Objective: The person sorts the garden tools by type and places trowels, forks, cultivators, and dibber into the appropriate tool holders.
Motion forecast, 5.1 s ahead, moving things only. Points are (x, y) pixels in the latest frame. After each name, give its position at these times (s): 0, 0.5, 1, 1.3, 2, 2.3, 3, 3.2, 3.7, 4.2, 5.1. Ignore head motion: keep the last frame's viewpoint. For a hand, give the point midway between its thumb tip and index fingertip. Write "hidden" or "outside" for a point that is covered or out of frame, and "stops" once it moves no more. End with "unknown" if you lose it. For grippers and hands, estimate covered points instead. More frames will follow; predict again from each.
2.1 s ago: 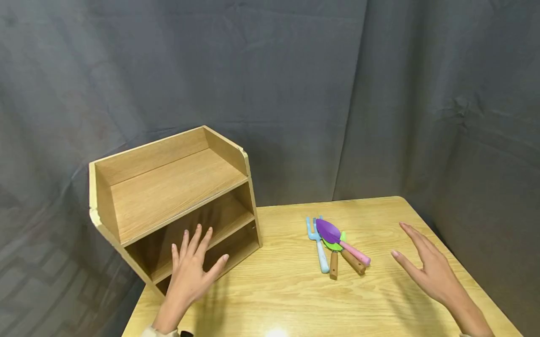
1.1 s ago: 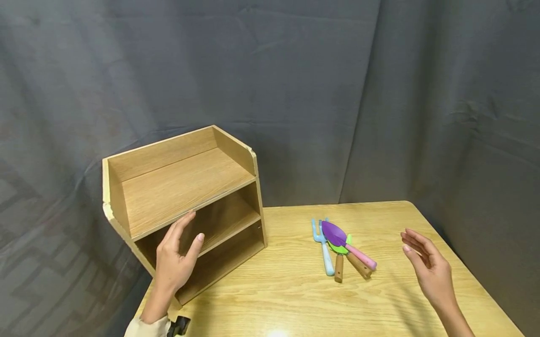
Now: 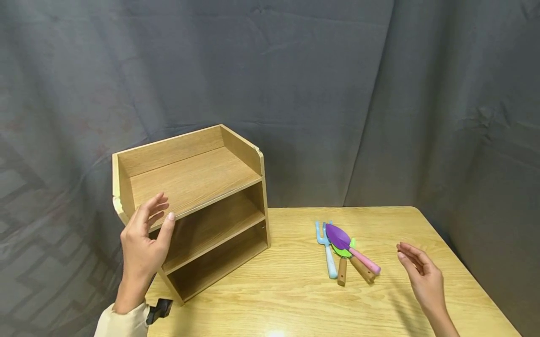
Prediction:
left hand: (166, 205) (140, 195) (122, 190) (114, 187) (110, 184) (111, 183) (111, 185) (113, 185) (118, 186) stops
right hand: (408, 252) (404, 256) (404, 258) (404, 260) (399, 263) (398, 266) (395, 270) (393, 271) (390, 270) (387, 268) (381, 269)

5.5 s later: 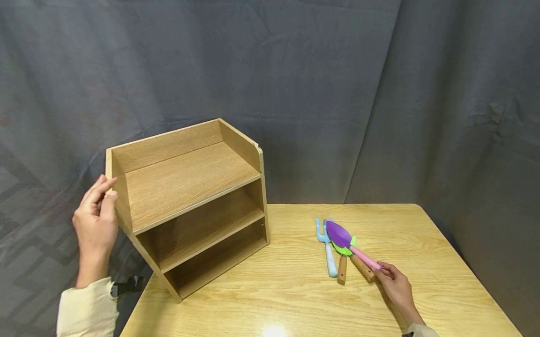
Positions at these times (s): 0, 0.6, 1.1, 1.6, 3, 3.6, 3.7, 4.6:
purple trowel with pink handle: (351, 246) (351, 247) (352, 248) (352, 247) (350, 239) (347, 231) (346, 230) (336, 218)
right hand: (382, 269) (380, 268) (381, 268) (381, 265) (383, 260) (380, 254) (380, 252) (375, 245)

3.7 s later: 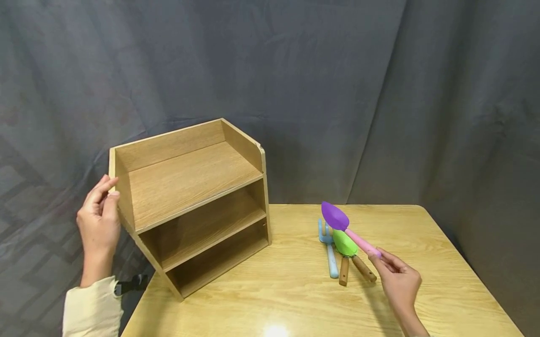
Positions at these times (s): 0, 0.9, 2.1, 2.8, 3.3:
purple trowel with pink handle: (348, 231) (338, 220) (323, 206) (307, 207) (291, 201)
right hand: (382, 254) (377, 246) (365, 242) (346, 243) (330, 237)

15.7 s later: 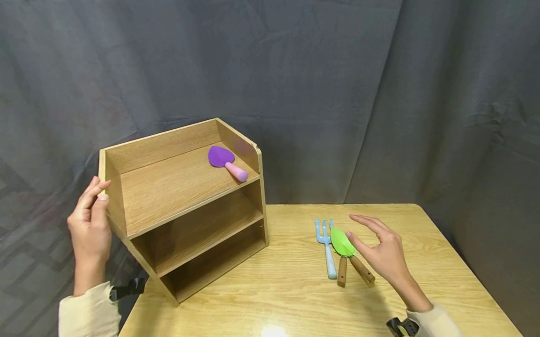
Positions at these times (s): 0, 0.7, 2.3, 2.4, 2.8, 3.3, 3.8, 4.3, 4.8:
right hand: (355, 228) (369, 239) (379, 256) (380, 257) (380, 262) (382, 268) (381, 273) (378, 277) (376, 279)

